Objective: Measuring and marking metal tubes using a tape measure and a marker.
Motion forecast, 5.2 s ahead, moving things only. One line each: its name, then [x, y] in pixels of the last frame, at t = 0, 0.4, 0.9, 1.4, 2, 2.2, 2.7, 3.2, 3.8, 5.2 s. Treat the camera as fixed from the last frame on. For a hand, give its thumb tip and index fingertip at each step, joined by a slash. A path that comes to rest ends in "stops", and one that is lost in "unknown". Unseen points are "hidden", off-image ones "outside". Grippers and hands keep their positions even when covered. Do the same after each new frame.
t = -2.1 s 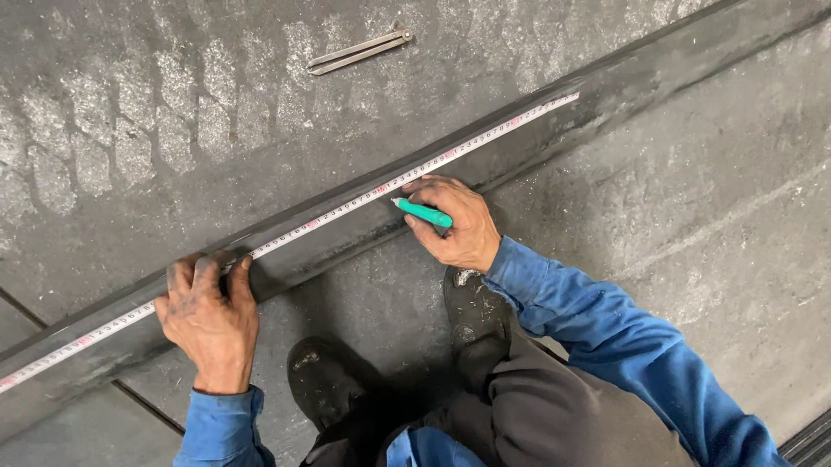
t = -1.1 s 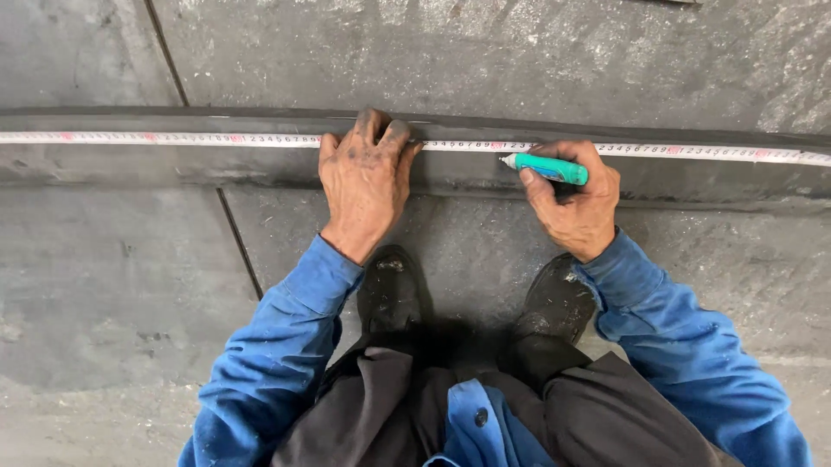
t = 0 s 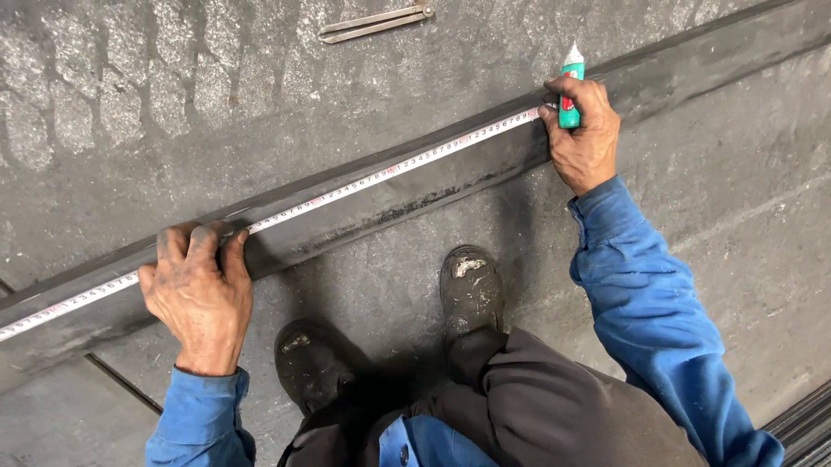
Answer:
white measuring tape strip: [266, 223] [269, 217] [265, 216] [255, 220] [240, 225] [238, 226] [241, 226] [242, 225] [241, 228] [182, 258]
green marker pen: [570, 88] [567, 89] [569, 89] [525, 111] [348, 203] [347, 202] [348, 203] [348, 203] [349, 206] [364, 158]
left hand: [239, 235]/[222, 231] [237, 239]/[217, 228] [231, 232]/[214, 227] [230, 231]/[213, 226] [224, 225]/[212, 230] [223, 225]/[212, 230] [224, 225]/[214, 231] [225, 224]/[215, 231] [225, 225]/[214, 231] outside
right hand: [547, 115]/[553, 86] [543, 116]/[550, 87] [548, 111]/[550, 87] [503, 122]/[508, 86] [330, 211]/[333, 198] [328, 210]/[331, 197] [331, 209]/[332, 198] [328, 208]/[331, 198] [329, 213]/[329, 200] [367, 185]/[353, 168]

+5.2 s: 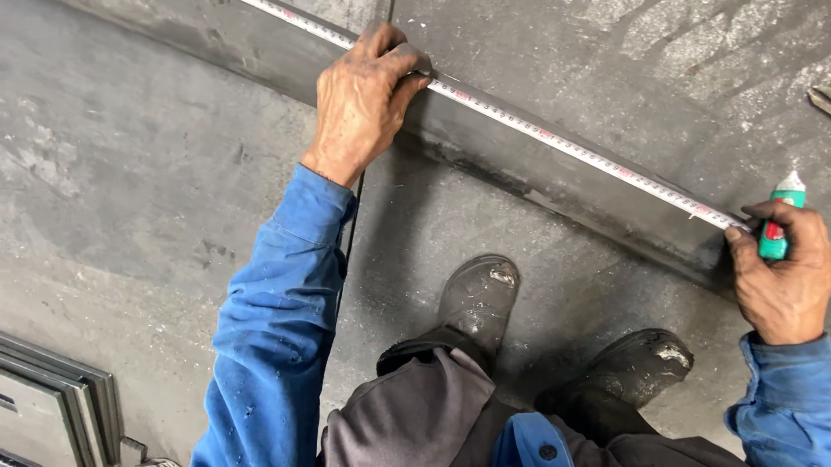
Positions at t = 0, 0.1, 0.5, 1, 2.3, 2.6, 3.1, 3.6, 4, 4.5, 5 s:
white measuring tape strip: [584, 154] [585, 154] [586, 152] [556, 150] [560, 154] [582, 173] [327, 36] [367, 27] [403, 30] [376, 27] [354, 24]
green marker pen: [782, 218] [782, 219] [783, 215] [540, 159] [490, 122] [513, 101] outside outside outside outside outside
left hand: [421, 78]/[423, 67] [420, 76]/[421, 67] [421, 76]/[419, 63] [419, 75]/[413, 64] [418, 77]/[415, 63] [407, 71]/[409, 57] [396, 69]/[406, 57] [432, 85]/[434, 88] [467, 89]/[469, 97] [440, 91]/[441, 91] [422, 80]/[424, 85]
right hand: [740, 234]/[756, 215] [738, 235]/[755, 214] [740, 233]/[756, 206] [514, 166]/[527, 135] [471, 125]/[479, 112] [490, 101]/[504, 89] outside outside outside outside outside

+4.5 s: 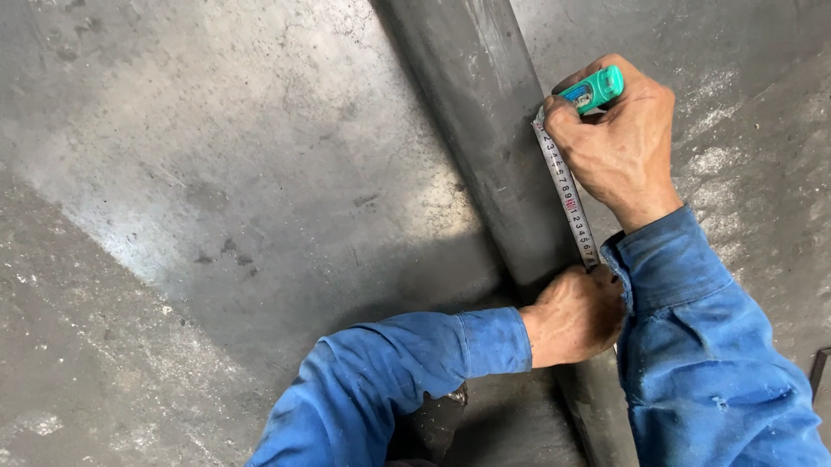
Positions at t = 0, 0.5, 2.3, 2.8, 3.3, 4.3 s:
white measuring tape strip: [576, 218] [577, 216] [520, 405] [580, 407] [585, 285] [559, 130]
green marker pen: [586, 93] [603, 94] outside hidden hidden [581, 227]
metal divider caliper: [818, 371] [818, 371] [818, 371] hidden hidden [659, 119]
left hand: [606, 317]/[601, 313] [624, 322]/[612, 317] [489, 365]/[489, 350] [572, 347]/[562, 330] [530, 133]/[533, 117] outside
right hand: [560, 103]/[568, 107] [573, 102]/[582, 105] outside unknown

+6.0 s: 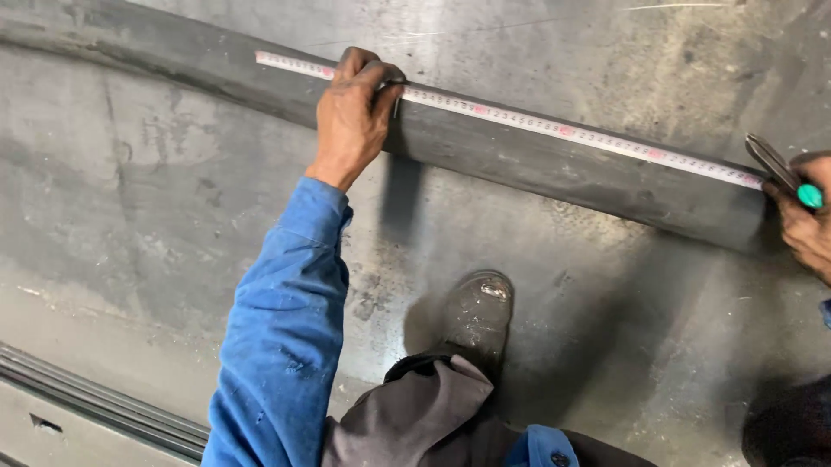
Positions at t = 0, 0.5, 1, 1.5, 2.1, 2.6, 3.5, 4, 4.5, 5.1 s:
white measuring tape strip: [649, 154] [636, 146] [704, 158] [726, 151] [650, 146] [709, 144] [704, 180] [662, 87] [634, 28] outside
green marker pen: [809, 196] [812, 196] [816, 197] [806, 189] outside [824, 183] [708, 357] [629, 303] [573, 265] [573, 265]
metal divider caliper: [775, 165] [777, 165] [780, 166] [772, 159] [797, 163] [789, 152] [702, 320] [589, 270] outside outside
left hand: [397, 89]/[398, 82] [389, 84]/[391, 80] [395, 80]/[397, 72] [395, 78]/[397, 69] [384, 79]/[388, 74] [395, 77]/[397, 70] [594, 168]/[573, 159] unknown

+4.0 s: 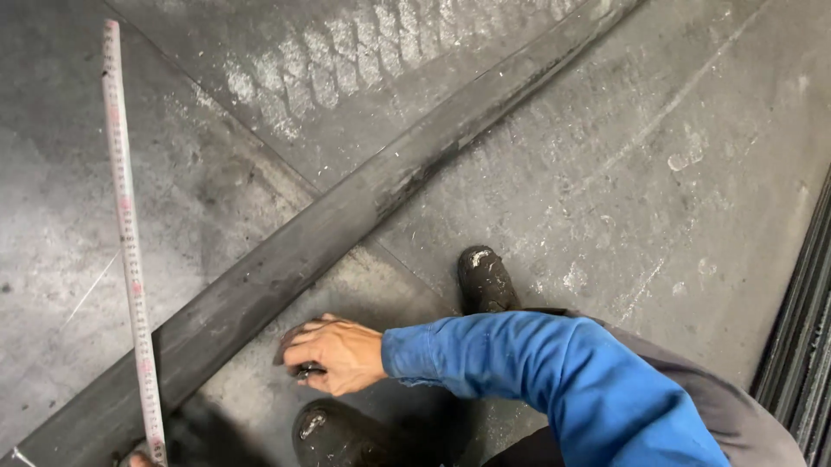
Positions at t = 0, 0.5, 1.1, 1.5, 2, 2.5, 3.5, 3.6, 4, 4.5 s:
white measuring tape strip: [172, 281] [139, 253] [166, 342] stops
green marker pen: [364, 340] [330, 354] stops
metal divider caliper: [306, 371] [501, 213] [553, 57] [548, 61] [547, 63] [546, 58] [525, 58] [520, 60] [526, 63] [536, 62]
right hand: [317, 381]/[303, 372] [522, 213]/[514, 208] [565, 59]/[567, 56] [561, 63]/[563, 57] [560, 65]/[562, 60] [560, 59]/[560, 56] [550, 48]/[543, 48] [549, 47]/[537, 44] [546, 52]/[554, 50] [547, 54]/[557, 51]

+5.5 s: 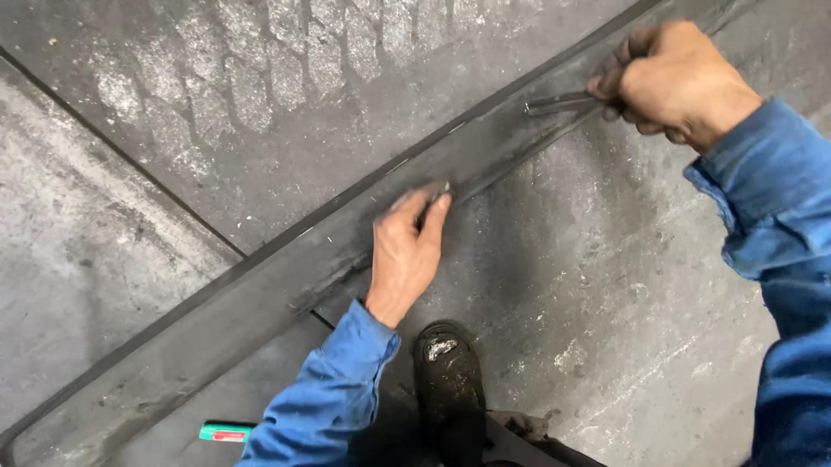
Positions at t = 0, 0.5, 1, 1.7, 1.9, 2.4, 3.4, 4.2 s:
metal divider caliper: [569, 101] [403, 240] [372, 253] [371, 253] [371, 251] [333, 243] [359, 247] [292, 268]
left hand: [444, 204]/[445, 185] [384, 311]/[350, 271] [381, 305]/[346, 261] [384, 302]/[347, 259] [382, 302]/[347, 259] [384, 314]/[365, 276] [353, 237]/[377, 248] [317, 337]/[346, 349]
right hand: [600, 82]/[605, 94] [425, 252]/[421, 239] [392, 259]/[386, 249] [392, 259]/[386, 253] [394, 259]/[387, 250] [367, 232]/[372, 235] [361, 267]/[369, 252] [298, 255]/[310, 274]

